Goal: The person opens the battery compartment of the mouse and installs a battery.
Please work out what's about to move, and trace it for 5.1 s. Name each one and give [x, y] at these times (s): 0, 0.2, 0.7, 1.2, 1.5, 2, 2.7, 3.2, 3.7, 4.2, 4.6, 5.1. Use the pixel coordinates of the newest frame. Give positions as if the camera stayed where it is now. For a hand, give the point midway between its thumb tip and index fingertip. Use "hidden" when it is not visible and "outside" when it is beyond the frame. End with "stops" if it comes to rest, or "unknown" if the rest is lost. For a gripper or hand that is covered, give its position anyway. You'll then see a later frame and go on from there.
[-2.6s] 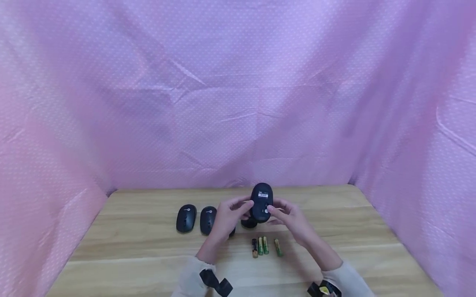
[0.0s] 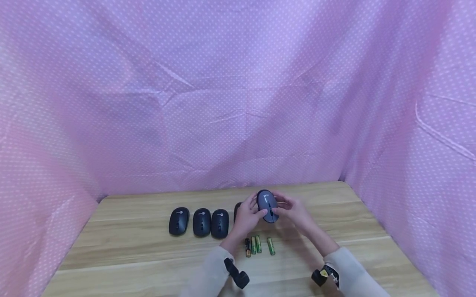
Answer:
black wireless mouse: [239, 213] [239, 213] [239, 213] [239, 213] [239, 213] [239, 213] [245, 219] [244, 217] [245, 213] [247, 209] [246, 201] [243, 199]
left hand: [260, 202] [261, 205] [264, 211] [265, 212] [265, 213] [258, 206] [239, 216] [238, 218] [240, 213] [241, 209] [241, 198] [237, 192]
right hand: [272, 203] [271, 206] [271, 212] [273, 211] [273, 211] [270, 206] [245, 216] [244, 218] [245, 214] [245, 210] [245, 198] [245, 192]

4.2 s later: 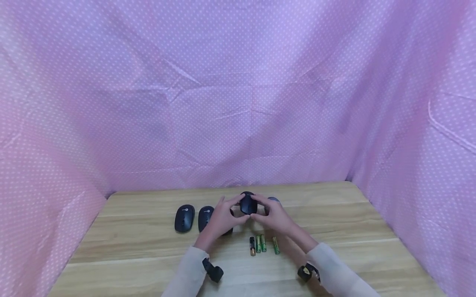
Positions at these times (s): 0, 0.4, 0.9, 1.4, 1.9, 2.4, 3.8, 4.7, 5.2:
black wireless mouse: [248, 203] [248, 194] [244, 189] [240, 190] [239, 191] [241, 192] [234, 187] [217, 182] [220, 186]
black battery cover: hidden hidden hidden hidden hidden hidden [239, 197] [246, 192] [278, 195]
left hand: [245, 206] [244, 195] [240, 188] [234, 184] [233, 185] [234, 185] [224, 182] [207, 178] [211, 182]
right hand: [249, 207] [249, 194] [249, 188] [241, 192] [238, 201] [239, 201] [243, 198] [254, 199] [286, 198]

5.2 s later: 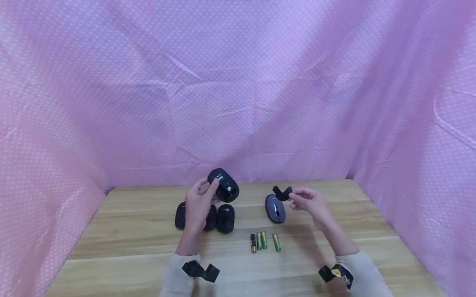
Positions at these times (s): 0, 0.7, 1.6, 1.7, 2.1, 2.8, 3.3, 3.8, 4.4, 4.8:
black wireless mouse: [223, 185] [229, 191] [230, 191] [230, 191] [231, 192] [230, 191] [229, 191] [231, 191] [238, 195] [235, 192]
black battery cover: [282, 194] [299, 211] [295, 214] stops
green AA battery: [277, 243] [277, 243] [277, 243] [277, 243] [277, 243] [277, 243] [274, 239] [258, 209] [244, 197] [247, 196]
left hand: [213, 180] [219, 185] [221, 185] [221, 185] [222, 186] [219, 185] [220, 184] [222, 184] [229, 188] [226, 186]
right hand: [289, 197] [303, 212] [304, 216] [303, 215] [297, 214] [276, 246] [276, 246] [259, 216] [243, 203] [245, 201]

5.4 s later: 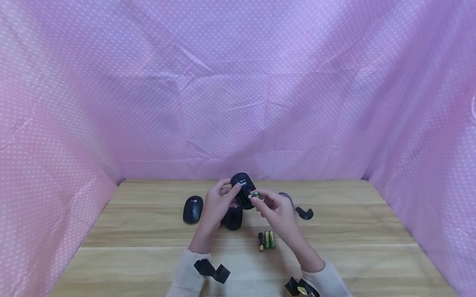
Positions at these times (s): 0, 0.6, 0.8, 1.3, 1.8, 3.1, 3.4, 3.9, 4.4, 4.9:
black battery cover: [304, 214] [304, 214] [304, 214] [304, 214] [304, 214] [304, 214] [304, 214] [305, 214] [307, 215] [274, 198]
green AA battery: [254, 196] [253, 199] [250, 198] [250, 197] [250, 197] [242, 197] [240, 196] [240, 197] stops
right hand: [250, 199] [248, 202] [248, 201] [250, 201] [253, 194] [274, 194] [294, 201] [304, 218] [307, 220] [275, 202]

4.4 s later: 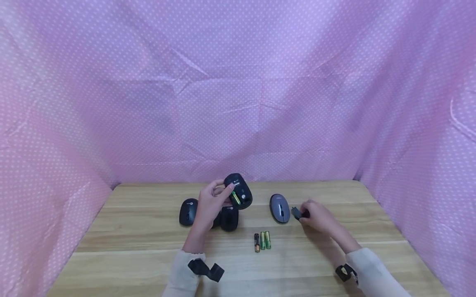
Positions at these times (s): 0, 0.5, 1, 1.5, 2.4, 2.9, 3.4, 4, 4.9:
black wireless mouse: [238, 191] [241, 192] [239, 191] [239, 191] [239, 187] [242, 185] [244, 185] [245, 182] [246, 181]
black battery cover: [300, 214] [269, 197] [247, 201] [244, 200] [244, 197] [247, 196] [248, 196] [253, 191] [254, 190]
right hand: [301, 220] [269, 201] [246, 204] [246, 204] [246, 190] [248, 189] [249, 189] [256, 190] [260, 189]

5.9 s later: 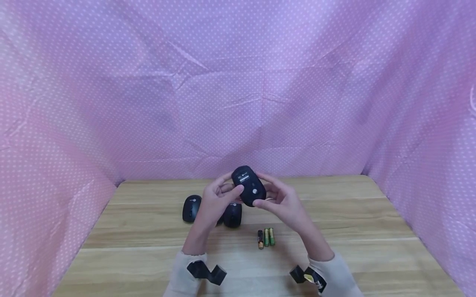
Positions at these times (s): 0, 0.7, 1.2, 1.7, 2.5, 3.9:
black wireless mouse: [248, 186] [246, 186] [255, 183] [256, 182] [255, 192] [261, 202]
left hand: [238, 181] [235, 180] [244, 185] [245, 185] [243, 190] [254, 205]
right hand: [253, 190] [251, 191] [263, 185] [264, 185] [264, 189] [264, 206]

